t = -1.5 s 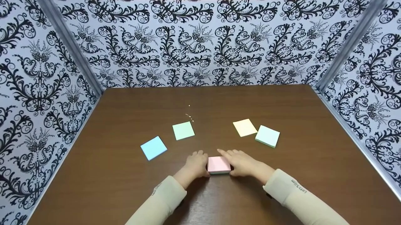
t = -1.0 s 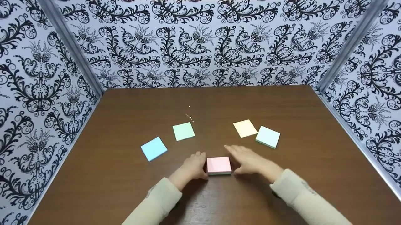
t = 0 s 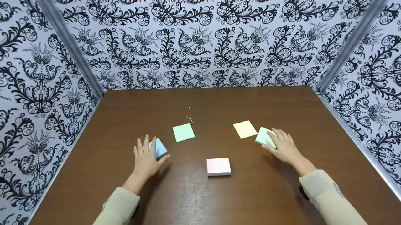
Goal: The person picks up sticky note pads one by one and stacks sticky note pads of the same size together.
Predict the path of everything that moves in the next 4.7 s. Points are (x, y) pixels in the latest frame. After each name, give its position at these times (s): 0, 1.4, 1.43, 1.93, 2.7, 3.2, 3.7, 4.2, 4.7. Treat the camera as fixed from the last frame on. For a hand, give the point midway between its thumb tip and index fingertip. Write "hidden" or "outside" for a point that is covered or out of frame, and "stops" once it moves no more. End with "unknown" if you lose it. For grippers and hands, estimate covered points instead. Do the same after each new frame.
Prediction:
thick light green sticky note pad: (267, 137) (259, 147) (258, 146) (247, 154) (248, 157) stops
left hand: (163, 148) (170, 156) stops
right hand: (267, 140) (262, 149) (261, 149) (249, 157) (248, 158) (249, 160) (251, 150) (256, 136) (245, 138)

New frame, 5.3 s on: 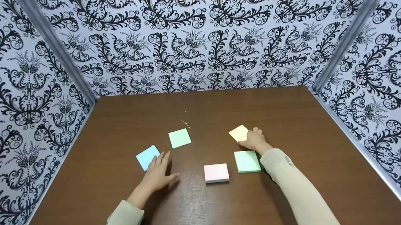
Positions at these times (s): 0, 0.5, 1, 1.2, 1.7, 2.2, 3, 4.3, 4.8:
yellow sticky note pad: (241, 134) (243, 138) (245, 139) (245, 139) (245, 138) (245, 139) (246, 141) (252, 142) (247, 157)
right hand: (244, 142) (249, 143) (250, 137) (248, 134) (243, 141) (245, 140) (244, 141) (252, 136) (245, 151)

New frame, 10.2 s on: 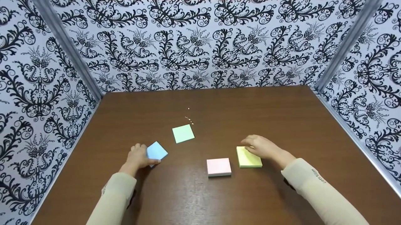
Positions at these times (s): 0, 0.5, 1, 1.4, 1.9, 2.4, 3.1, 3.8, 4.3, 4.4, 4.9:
blue sticky note pad: (155, 154) (166, 159) (176, 161) (183, 155) (183, 155) (185, 161) (191, 179) stops
left hand: (154, 157) (166, 163) (177, 163) (188, 159) (181, 159) (183, 163) (189, 181) (194, 180) (183, 171) (181, 166) (176, 158)
right hand: (244, 147) (245, 148) (246, 148) (249, 148) (252, 149) (253, 149) (252, 150) (248, 149) (220, 156) (214, 161) (197, 180)

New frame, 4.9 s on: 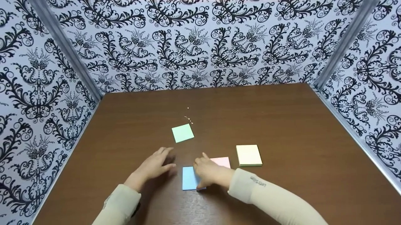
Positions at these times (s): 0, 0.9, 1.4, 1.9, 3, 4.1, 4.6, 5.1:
blue sticky note pad: (194, 178) (193, 178) (191, 178) (190, 179) (247, 151) (249, 155) stops
right hand: (197, 179) (195, 182) (193, 181) (192, 182) (250, 154) (244, 157) stops

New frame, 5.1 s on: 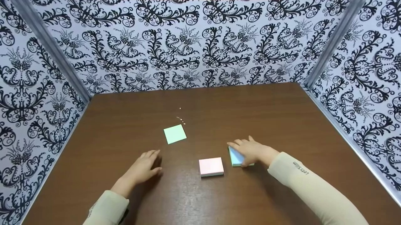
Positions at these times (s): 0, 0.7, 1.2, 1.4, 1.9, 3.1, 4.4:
thin light green sticky note pad: (175, 134) (175, 134) (175, 134) (175, 134) (175, 134) (175, 133) (175, 165)
left hand: (161, 160) (161, 161) (162, 161) (162, 161) (161, 161) (175, 138) (184, 179)
right hand: (236, 156) (235, 156) (236, 156) (236, 156) (235, 156) (247, 146) (248, 150)

